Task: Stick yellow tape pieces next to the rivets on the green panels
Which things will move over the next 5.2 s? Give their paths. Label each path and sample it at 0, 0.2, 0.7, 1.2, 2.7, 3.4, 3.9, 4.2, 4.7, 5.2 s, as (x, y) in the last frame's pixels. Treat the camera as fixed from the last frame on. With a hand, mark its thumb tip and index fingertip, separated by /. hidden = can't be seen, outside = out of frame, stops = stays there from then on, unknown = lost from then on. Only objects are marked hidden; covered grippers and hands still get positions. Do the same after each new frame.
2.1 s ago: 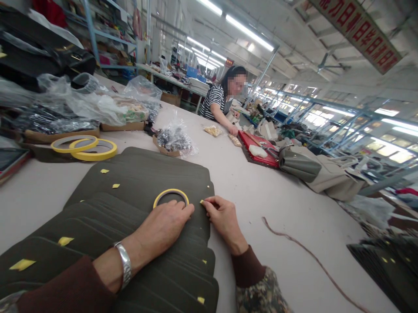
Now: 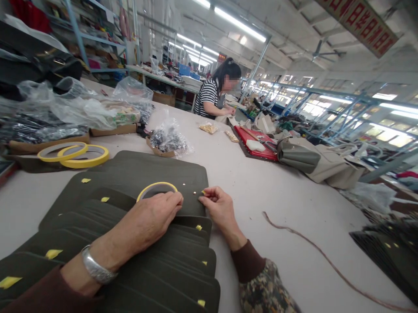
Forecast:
yellow tape roll: (157, 196) (161, 200) (163, 205) (164, 205) (168, 204) (160, 198) (155, 193) (153, 188) (151, 190) (157, 188)
small yellow tape piece: (203, 192) (203, 192) (196, 222) hidden hidden (195, 241) stops
small yellow tape piece: hidden hidden hidden hidden (188, 208) (194, 202) (194, 201) (191, 199) hidden hidden
left hand: (180, 206)/(179, 211) (177, 210)/(178, 214) (176, 219)/(179, 224) (176, 221)/(180, 225) (182, 209)/(182, 213) (173, 209)/(178, 212) (171, 201)/(173, 203) (167, 196)/(171, 196) (170, 199)/(172, 200) (168, 199)/(174, 199)
right hand: (202, 198)/(204, 193) (202, 197)/(204, 192) (198, 221)/(199, 222) (196, 222)/(194, 217) (193, 212)/(187, 215) (195, 201)/(194, 205) (196, 199)/(196, 203) (194, 198)/(191, 200) (185, 189)/(196, 172) (183, 190)/(191, 173)

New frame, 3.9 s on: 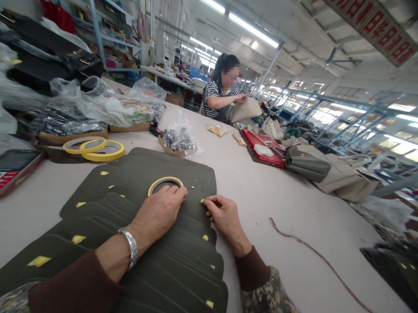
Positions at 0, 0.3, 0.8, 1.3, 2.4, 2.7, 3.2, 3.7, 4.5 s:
yellow tape roll: (166, 190) (164, 185) (162, 187) (168, 185) (162, 192) (149, 204) (175, 196) (175, 196) (179, 192)
small yellow tape piece: hidden hidden hidden hidden hidden hidden hidden (191, 200) (199, 199)
left hand: (181, 198)/(183, 201) (178, 193)/(181, 194) (180, 196)/(181, 198) (178, 197)/(183, 197) (178, 200)/(180, 202) (162, 211)/(174, 211) (186, 201)/(191, 200) (187, 203)/(194, 191) (192, 204)/(192, 213)
right hand: (205, 199)/(204, 203) (202, 198)/(199, 199) (193, 189)/(204, 172) (192, 189)/(200, 173) (199, 185)/(200, 185) (204, 185)/(204, 187) (207, 183)/(208, 178) (198, 205)/(193, 201) (202, 201)/(203, 203)

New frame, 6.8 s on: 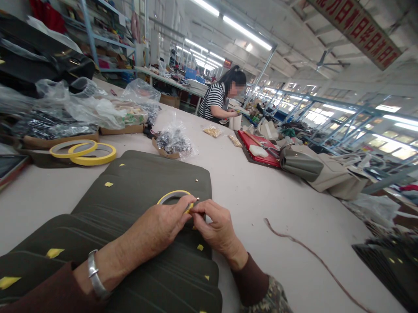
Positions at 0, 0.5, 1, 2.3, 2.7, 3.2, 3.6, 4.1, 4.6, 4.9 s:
yellow tape roll: (175, 203) (174, 202) (168, 202) (167, 193) (172, 199) (173, 197) (170, 196) (174, 198) (168, 196) (166, 197)
small yellow tape piece: (191, 207) (195, 205) (196, 199) (194, 213) hidden hidden hidden hidden hidden hidden
small yellow tape piece: hidden hidden hidden hidden hidden (185, 203) (189, 203) (196, 199) (196, 214) (195, 216)
left hand: (187, 213)/(194, 203) (186, 210)/(187, 216) (179, 214)/(184, 218) (180, 205)/(187, 203) (183, 208)/(193, 194) (183, 207)/(189, 205) (182, 204)/(186, 210) (187, 208)/(188, 215) (180, 207)/(183, 212) (180, 209)/(182, 214)
right hand: (197, 213)/(190, 215) (198, 204)/(198, 207) (199, 199)/(196, 203) (201, 200)/(196, 199) (195, 206)/(190, 203) (194, 207)/(189, 209) (193, 205)/(189, 208) (200, 201)/(198, 202) (198, 212)/(199, 215) (198, 217)/(196, 220)

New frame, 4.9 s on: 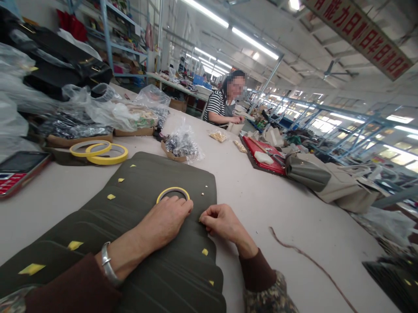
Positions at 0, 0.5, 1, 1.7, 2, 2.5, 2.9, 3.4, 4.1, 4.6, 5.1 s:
yellow tape roll: (173, 199) (179, 205) (179, 204) (186, 204) (186, 203) (185, 201) (176, 201) (175, 200) (173, 183) (188, 190) (188, 192)
small yellow tape piece: hidden hidden hidden (198, 205) (198, 207) (207, 205) (205, 206) (204, 205) (204, 205) hidden hidden
left hand: (186, 211)/(188, 217) (192, 215)/(193, 221) (194, 215)/(194, 220) (197, 212)/(201, 195) (196, 212)/(198, 205) (195, 211)/(192, 216) (190, 214)/(188, 218) (190, 213)/(188, 217) (185, 188)/(186, 192) (196, 200)/(201, 196) (197, 204)/(203, 196)
right hand: (203, 220)/(201, 223) (204, 216)/(203, 214) (202, 220)/(200, 223) (204, 211)/(199, 206) (202, 213)/(196, 216) (205, 204)/(206, 207) (206, 206)/(203, 209) (208, 205)/(207, 202) (216, 201)/(208, 195) (213, 201)/(208, 195) (207, 205)/(201, 204)

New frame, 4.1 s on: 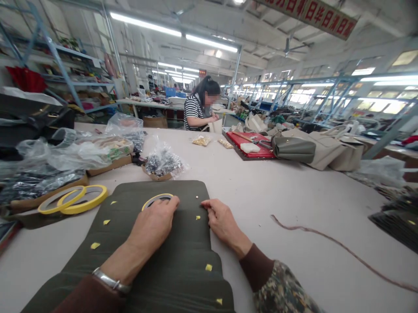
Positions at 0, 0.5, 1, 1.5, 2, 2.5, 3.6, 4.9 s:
yellow tape roll: (159, 205) (175, 208) (176, 210) (174, 212) (172, 215) (172, 213) (177, 215) (168, 212)
small yellow tape piece: hidden hidden (190, 213) (194, 214) (202, 220) (202, 220) hidden hidden
left hand: (172, 207)/(176, 210) (185, 216)/(192, 209) (187, 220)/(193, 209) (188, 215)/(188, 222) (185, 224)/(189, 229) (185, 224)/(188, 229) (187, 221)/(192, 209) (184, 222)/(185, 227)
right hand: (210, 208)/(200, 204) (204, 210)/(198, 206) (197, 217)/(191, 219) (198, 215)/(195, 219) (204, 219)/(202, 223) (204, 217)/(204, 214) (195, 220)/(189, 222) (198, 205)/(197, 206)

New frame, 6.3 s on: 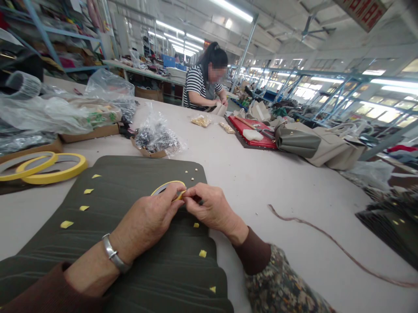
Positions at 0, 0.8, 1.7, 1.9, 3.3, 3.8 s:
yellow tape roll: (168, 193) (162, 185) (163, 199) (164, 199) (169, 195) (171, 195)
small yellow tape piece: (182, 196) (198, 187) (200, 218) (200, 219) (196, 218) (197, 222)
left hand: (181, 200)/(184, 193) (180, 192)/(179, 196) (182, 213)/(181, 219) (181, 213)/(180, 219) (183, 206)/(184, 208) (184, 203)/(190, 191)
right hand: (188, 198)/(183, 201) (199, 187)/(195, 188) (203, 216)/(200, 217) (202, 218)/(199, 221) (200, 221)/(197, 226) (191, 206)/(185, 203)

